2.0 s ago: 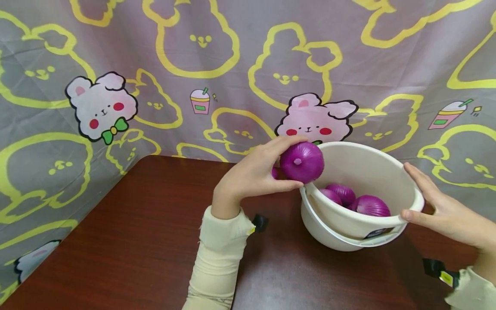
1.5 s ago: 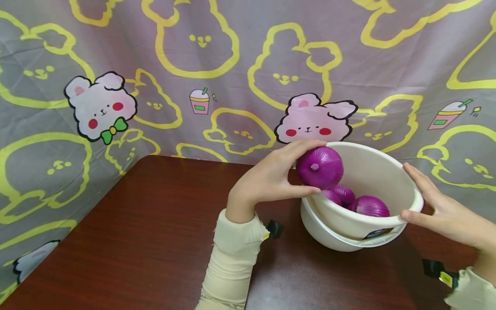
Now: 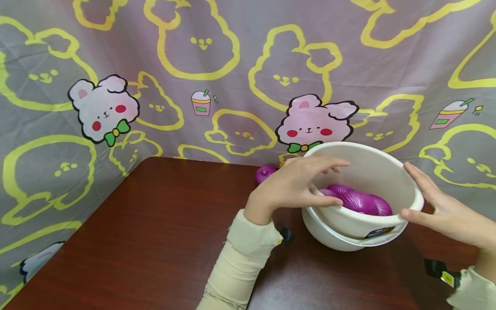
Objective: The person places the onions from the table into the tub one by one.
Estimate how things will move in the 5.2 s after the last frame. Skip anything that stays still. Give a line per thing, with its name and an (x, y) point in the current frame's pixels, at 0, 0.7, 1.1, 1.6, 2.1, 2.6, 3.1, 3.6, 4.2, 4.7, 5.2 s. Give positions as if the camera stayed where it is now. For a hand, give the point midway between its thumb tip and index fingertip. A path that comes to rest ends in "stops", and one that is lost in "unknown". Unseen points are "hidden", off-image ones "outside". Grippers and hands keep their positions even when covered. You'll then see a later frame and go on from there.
left hand: (345, 185) (328, 159) (315, 151) (300, 145) (291, 141) (284, 143) (286, 150) (285, 157) (283, 166) (281, 172) (279, 180)

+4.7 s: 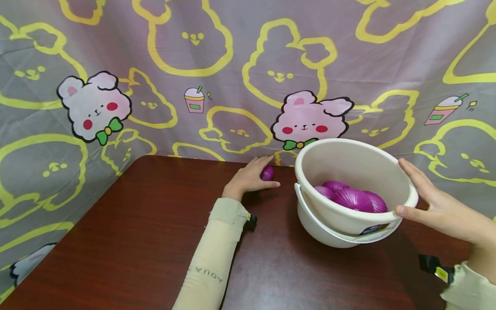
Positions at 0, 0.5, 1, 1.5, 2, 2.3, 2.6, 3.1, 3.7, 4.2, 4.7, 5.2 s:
purple onion: (266, 174) (267, 176) (266, 178) (265, 179) (263, 178) (264, 178) (263, 176) (260, 174) (258, 173) (257, 170) (256, 169) (253, 167)
left hand: (276, 170) (274, 177) (273, 180) (271, 180) (270, 180) (270, 179) (269, 177) (266, 176) (264, 174) (263, 172) (263, 170) (260, 168)

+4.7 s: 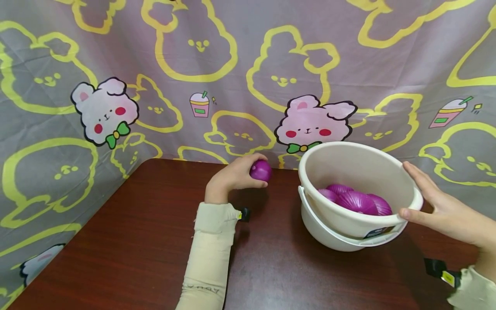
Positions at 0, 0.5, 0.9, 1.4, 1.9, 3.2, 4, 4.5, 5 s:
purple onion: (260, 171) (257, 169) (255, 167) (254, 166) (253, 164) (250, 163) (248, 165) (254, 165) (263, 167)
left hand: (267, 173) (263, 171) (262, 168) (261, 167) (260, 165) (258, 163) (258, 165) (264, 166) (275, 168)

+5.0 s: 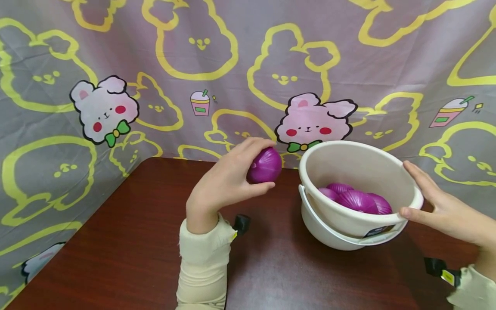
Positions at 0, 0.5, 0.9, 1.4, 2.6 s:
purple onion: (263, 165) (279, 166) (295, 168) (299, 167) (324, 165)
left hand: (275, 166) (291, 167) (306, 169) (312, 168) (335, 167)

